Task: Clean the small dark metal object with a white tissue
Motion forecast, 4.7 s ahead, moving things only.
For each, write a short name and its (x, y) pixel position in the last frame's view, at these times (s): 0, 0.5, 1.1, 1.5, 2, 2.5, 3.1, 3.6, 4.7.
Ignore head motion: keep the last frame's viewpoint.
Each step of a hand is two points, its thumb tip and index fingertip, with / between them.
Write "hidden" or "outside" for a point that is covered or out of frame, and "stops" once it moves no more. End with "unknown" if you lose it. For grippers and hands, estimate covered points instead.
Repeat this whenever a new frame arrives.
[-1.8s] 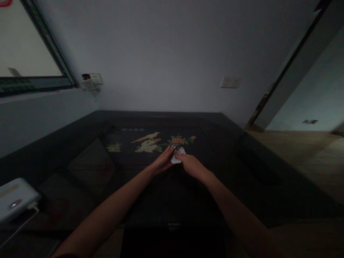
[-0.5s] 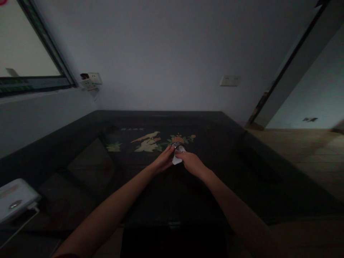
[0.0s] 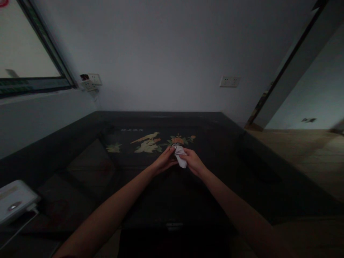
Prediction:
right hand: (178, 157)/(172, 152) (182, 161)/(172, 158) (178, 157)/(172, 152) (179, 158)/(172, 153) (183, 158)/(171, 156) (184, 151)/(177, 148) (177, 157)/(170, 150) (179, 161)/(170, 157) (180, 154)/(174, 147)

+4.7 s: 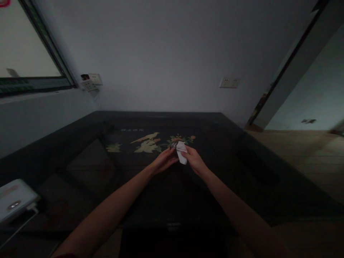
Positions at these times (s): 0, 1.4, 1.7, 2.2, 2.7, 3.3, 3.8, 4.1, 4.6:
white tissue: (182, 153) (175, 157) (173, 155) (176, 158) stops
right hand: (179, 154)/(173, 147) (177, 160)/(167, 154) (177, 161)/(168, 156) (179, 160)/(172, 158) (177, 159)/(169, 151) (179, 160)/(172, 158) (180, 162)/(170, 158) (177, 158)/(171, 149) (180, 161)/(172, 159)

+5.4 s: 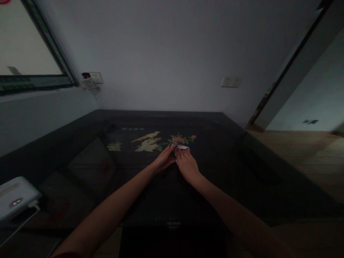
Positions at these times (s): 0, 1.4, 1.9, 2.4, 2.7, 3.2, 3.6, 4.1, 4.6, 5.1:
white tissue: (182, 150) (179, 156) (179, 158) (177, 154) (179, 157) (178, 155) (180, 156) (179, 156) (177, 155) (178, 151)
right hand: (179, 158)/(176, 151) (180, 159)/(172, 155) (177, 159)/(170, 154) (179, 161)/(171, 155) (179, 158)/(173, 155) (181, 160)/(172, 159) (177, 156)/(173, 152) (181, 160)/(174, 159) (179, 162)/(171, 152) (178, 158)/(172, 150)

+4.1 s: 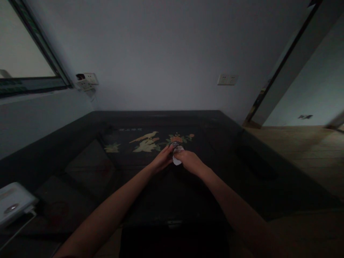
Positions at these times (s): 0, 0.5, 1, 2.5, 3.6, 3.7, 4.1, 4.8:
right hand: (180, 159)/(173, 158) (177, 161)/(169, 152) (176, 158)/(170, 150) (175, 159)/(170, 149) (177, 159)/(172, 151) (177, 160)/(171, 152) (177, 157)/(173, 149) (176, 157)/(173, 149)

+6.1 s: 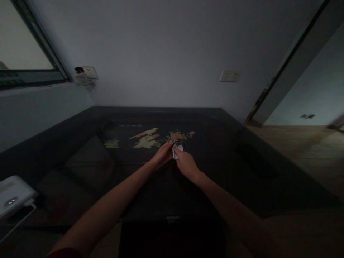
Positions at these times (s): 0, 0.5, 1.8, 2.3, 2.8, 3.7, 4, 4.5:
right hand: (178, 156)/(171, 152) (177, 153)/(174, 146) (179, 155)/(173, 145) (178, 156)/(171, 145) (178, 158)/(174, 154) (177, 155)/(173, 147) (176, 158)/(172, 152) (175, 154)/(171, 144)

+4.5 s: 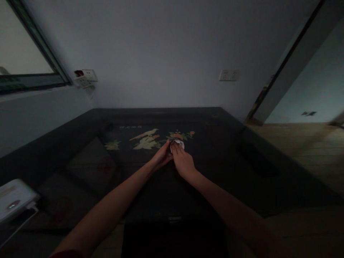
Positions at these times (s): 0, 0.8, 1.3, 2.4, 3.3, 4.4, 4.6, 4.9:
white tissue: (178, 145) (178, 145) (178, 148) (176, 146) (177, 147) (186, 145) stops
left hand: (170, 141)/(177, 141) (169, 141)/(177, 142) (170, 142)/(176, 143) (169, 141)/(176, 143) (171, 142)/(175, 142) (161, 138)/(175, 141) stops
right hand: (176, 154)/(171, 145) (177, 155)/(171, 146) (177, 156)/(173, 152) (176, 158)/(170, 148) (175, 151)/(174, 155) (185, 142)/(185, 139) (183, 145)/(182, 141) (183, 145)/(183, 140)

